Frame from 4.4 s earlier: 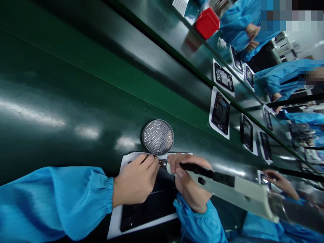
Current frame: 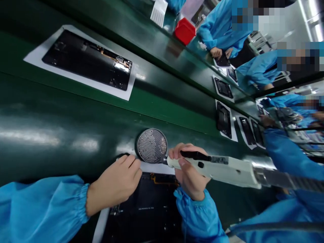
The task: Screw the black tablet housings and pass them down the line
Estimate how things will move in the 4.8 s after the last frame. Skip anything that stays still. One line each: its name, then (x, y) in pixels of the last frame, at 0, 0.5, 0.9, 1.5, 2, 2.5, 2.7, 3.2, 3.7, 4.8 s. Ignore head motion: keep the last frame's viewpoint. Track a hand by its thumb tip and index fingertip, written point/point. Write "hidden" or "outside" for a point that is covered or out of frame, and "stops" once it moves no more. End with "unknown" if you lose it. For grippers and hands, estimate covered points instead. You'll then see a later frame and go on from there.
white electric screwdriver: (218, 169) (212, 167) (211, 168) (233, 197) (220, 194) (212, 192) (209, 191) (209, 192) (210, 193) (213, 191)
left hand: (132, 174)/(132, 176) (133, 171)/(133, 176) (132, 174)/(132, 177) (146, 171)/(148, 170) (148, 179)/(145, 178) (144, 182)/(144, 175) stops
right hand: (180, 158)/(185, 152) (178, 157)/(181, 150) (177, 158)/(181, 150) (184, 179)/(190, 171) (176, 179)/(180, 171) (171, 177)/(175, 169) (169, 177)/(172, 170) (169, 177)/(172, 169) (169, 177)/(172, 169) (172, 177)/(176, 169)

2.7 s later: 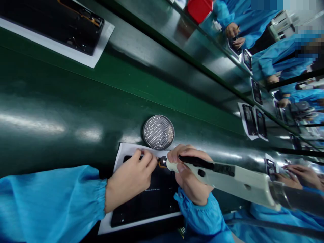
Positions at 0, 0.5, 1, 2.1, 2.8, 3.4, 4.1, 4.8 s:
white electric screwdriver: (224, 179) (225, 179) (225, 180) (230, 179) (224, 178) (232, 155) (226, 153) (227, 175)
left hand: (149, 169)/(149, 162) (148, 171)/(149, 163) (149, 170)/(151, 162) (149, 170)/(150, 163) (151, 169)/(150, 164) (152, 176)/(157, 163) (156, 177)/(157, 163) (155, 172)/(153, 165)
right hand: (178, 164)/(182, 156) (178, 164)/(181, 156) (177, 164)/(182, 156) (182, 164)/(187, 155) (176, 164)/(180, 159) (186, 143)/(194, 137) (184, 143)/(191, 137) (178, 164)/(183, 154)

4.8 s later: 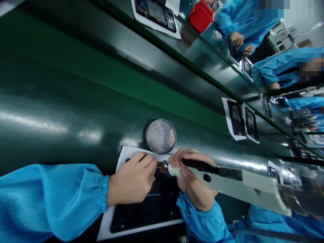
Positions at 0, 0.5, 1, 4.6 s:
black tablet housing on white sheet: (148, 195) (148, 196) (148, 196) (88, 40)
left hand: (156, 176)/(154, 168) (156, 175)/(153, 168) (154, 175)/(153, 167) (37, 14)/(19, 1)

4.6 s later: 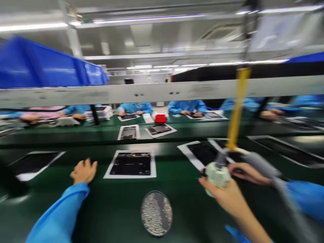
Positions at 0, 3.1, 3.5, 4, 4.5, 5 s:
white electric screwdriver: hidden outside (223, 182) (226, 179) (231, 175) (214, 176)
black tablet housing on white sheet: (204, 154) outside outside outside outside outside
left hand: (94, 162)/(90, 160) outside outside outside outside outside

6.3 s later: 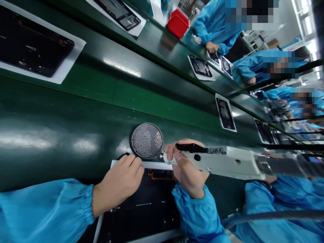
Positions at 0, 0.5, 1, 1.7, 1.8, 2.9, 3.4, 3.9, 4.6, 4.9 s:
white electric screwdriver: (215, 160) (205, 156) (204, 156) (212, 181) (212, 181) (206, 182) (207, 189) (216, 165) (206, 161) (230, 183)
left hand: (136, 170)/(138, 172) (137, 169)/(138, 173) (135, 169)/(136, 175) (144, 168)/(145, 168) (144, 168)/(146, 167) (145, 180)/(143, 176) (145, 182)/(141, 178) (145, 181)/(150, 172) (146, 182)/(149, 173) (146, 180)/(144, 175)
right hand: (176, 152)/(183, 144) (171, 150)/(176, 142) (170, 150)/(174, 142) (174, 169)/(179, 161) (173, 169)/(178, 161) (167, 172)/(171, 163) (166, 174)/(168, 169) (176, 153)/(182, 147) (168, 151)/(173, 146) (177, 164)/(184, 156)

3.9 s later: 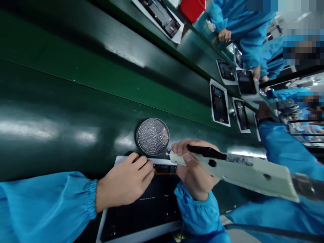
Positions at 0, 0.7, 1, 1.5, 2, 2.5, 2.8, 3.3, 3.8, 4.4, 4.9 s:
white electric screwdriver: (235, 169) (222, 163) (255, 192) (220, 190) (218, 193) (298, 187) outside (304, 171) (286, 157) (277, 151) (291, 156)
black tablet housing on white sheet: (143, 198) (142, 198) (143, 198) (143, 199) (143, 198) (146, 196) (153, 200) hidden hidden hidden hidden
black tablet housing on white sheet: (220, 104) (220, 104) (220, 104) (220, 104) (220, 104) (220, 104) (220, 104) (220, 104) (220, 104) (220, 104) (260, 107)
left hand: (149, 176)/(154, 168) (150, 177)/(152, 168) (149, 175)/(147, 170) (149, 175)/(147, 171) (150, 175)/(146, 172) (142, 164)/(143, 161) (136, 162)/(139, 162) (126, 38)/(126, 46) (177, 104)/(177, 98) (188, 103)/(185, 98) (193, 90)/(186, 87)
right hand: (187, 152)/(195, 146) (177, 149)/(184, 145) (188, 165)/(198, 157) (173, 170)/(177, 163) (168, 171)/(172, 168) (248, 158)/(264, 152) (284, 163)/(312, 168) unknown

